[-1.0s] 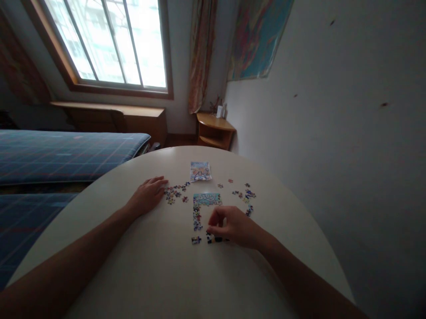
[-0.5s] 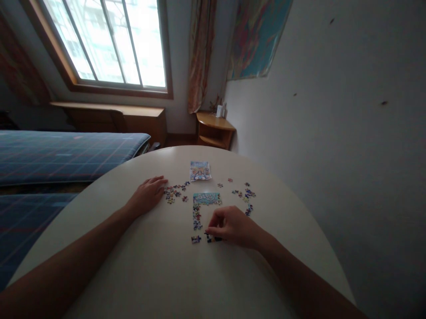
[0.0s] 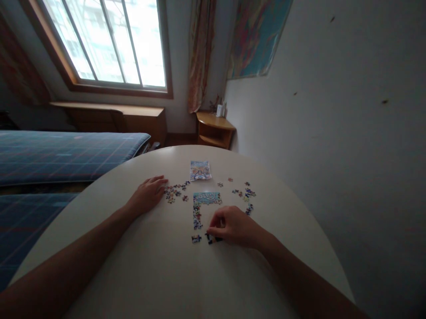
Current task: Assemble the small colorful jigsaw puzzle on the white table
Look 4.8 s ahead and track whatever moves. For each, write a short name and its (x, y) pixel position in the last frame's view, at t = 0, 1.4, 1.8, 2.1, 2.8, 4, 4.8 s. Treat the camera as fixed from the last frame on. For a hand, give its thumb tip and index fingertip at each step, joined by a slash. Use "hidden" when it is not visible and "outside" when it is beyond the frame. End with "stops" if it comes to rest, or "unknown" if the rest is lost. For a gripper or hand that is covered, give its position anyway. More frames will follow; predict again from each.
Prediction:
left hand: (163, 188)/(167, 182) (163, 187)/(167, 181) (192, 231)/(191, 227) (194, 240)/(195, 240) (196, 238)/(198, 240) (191, 245)/(199, 243) (187, 242)/(191, 242)
right hand: (208, 232)/(211, 231) (214, 230)/(215, 228) (214, 238)/(215, 229) (214, 239)/(214, 230) stops

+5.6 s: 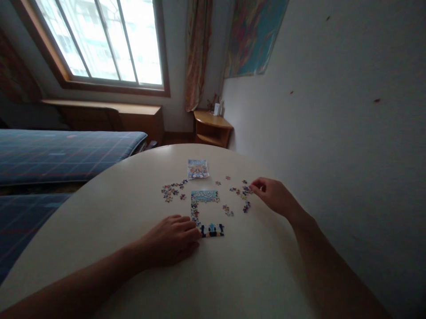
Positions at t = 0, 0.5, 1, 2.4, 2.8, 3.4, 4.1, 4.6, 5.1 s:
navy puzzle piece: (244, 198) (244, 198) (244, 198) (246, 193) (246, 195) (228, 202) (216, 222) stops
left hand: (195, 241)/(196, 241) (200, 249)/(205, 247) (214, 262)/(223, 253) (208, 273)/(220, 261) (211, 274)/(221, 262) (211, 275)/(222, 262) (214, 275)/(223, 262) stops
right hand: (249, 188)/(249, 191) (253, 201)/(253, 201) (253, 191)/(253, 192) (247, 197)/(246, 194) (247, 197)/(247, 197) (230, 203)/(226, 203) (218, 221)/(212, 220) (224, 220)/(213, 222) (219, 218)/(213, 218)

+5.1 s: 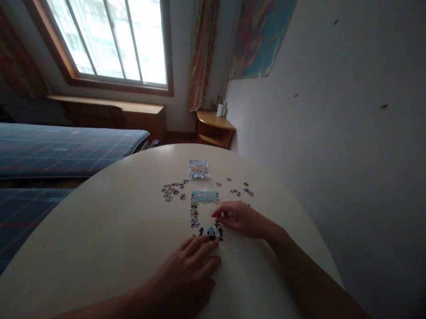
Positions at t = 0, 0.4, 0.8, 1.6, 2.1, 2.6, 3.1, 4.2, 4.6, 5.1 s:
navy puzzle piece: (217, 222) (214, 220) (207, 226) stops
right hand: (219, 219)/(213, 219) (216, 219)/(211, 215) (211, 222)/(204, 217) (209, 222)/(201, 214) (208, 223)/(201, 210) (218, 216)/(207, 208) (217, 217)/(211, 218) (248, 188)/(244, 187) (255, 187)/(253, 185) (247, 189)/(245, 184)

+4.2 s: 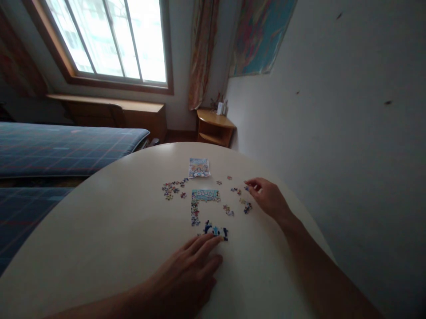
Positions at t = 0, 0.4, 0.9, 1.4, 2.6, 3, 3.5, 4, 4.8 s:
blue and purple puzzle piece: (186, 180) (186, 180) (186, 180) (186, 180) (207, 200) (210, 214) (219, 217) (222, 225) (221, 224)
left hand: (208, 278)/(222, 264) (206, 277)/(220, 263) (207, 277)/(221, 263) (202, 228)/(208, 218) (203, 198)/(205, 197) (208, 210)/(207, 206) (224, 261)/(231, 260) stops
right hand: (249, 187)/(245, 186) (256, 186)/(254, 184) (248, 187)/(246, 183) (247, 188)/(245, 184) (237, 189)/(233, 186) (212, 216)/(206, 205) (221, 217)/(218, 216) (221, 225)/(220, 224) (244, 188)/(242, 187)

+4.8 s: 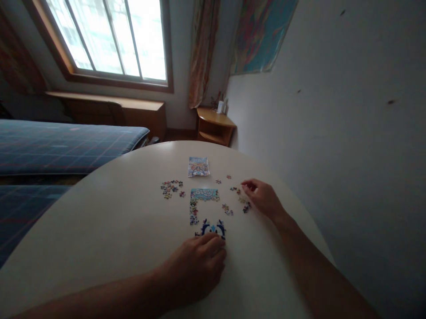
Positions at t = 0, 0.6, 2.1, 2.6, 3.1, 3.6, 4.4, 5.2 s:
purple patterned puzzle edge piece: (249, 189) (249, 189) (247, 191) (246, 192) (245, 193) (242, 195) (198, 222) (194, 234)
left hand: (222, 261)/(226, 259) (221, 263)/(226, 260) (224, 270)/(229, 254) stops
right hand: (243, 188)/(241, 187) (251, 187)/(249, 185) (245, 191)/(246, 190) (245, 193)/(244, 191) (243, 194)/(243, 190) (243, 197)/(243, 195) (201, 221)/(196, 219) (194, 233)/(194, 231)

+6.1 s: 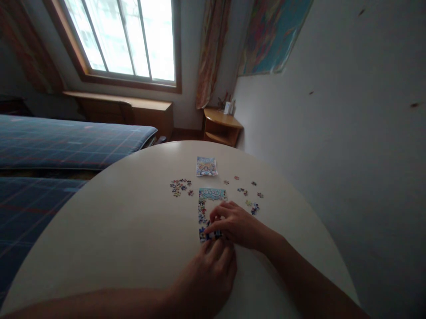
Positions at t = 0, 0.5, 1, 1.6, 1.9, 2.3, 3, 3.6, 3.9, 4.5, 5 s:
left hand: (231, 268)/(234, 253) (231, 268)/(233, 255) (230, 266)/(231, 256) (198, 237)/(200, 229) (197, 234)/(199, 228) (196, 232)/(198, 226) (195, 229)/(197, 225) (194, 228)/(196, 225) (195, 229)/(196, 227) (196, 230)/(196, 232) (198, 239)/(204, 231)
right hand: (213, 231)/(206, 235) (216, 229)/(205, 233) (214, 226)/(211, 224) (219, 244)/(219, 226) (218, 242)/(218, 228) (217, 240)/(217, 226) (216, 237)/(216, 223) (215, 237)/(215, 223) (214, 238)/(214, 222) (213, 238)/(205, 226) (213, 239)/(204, 227)

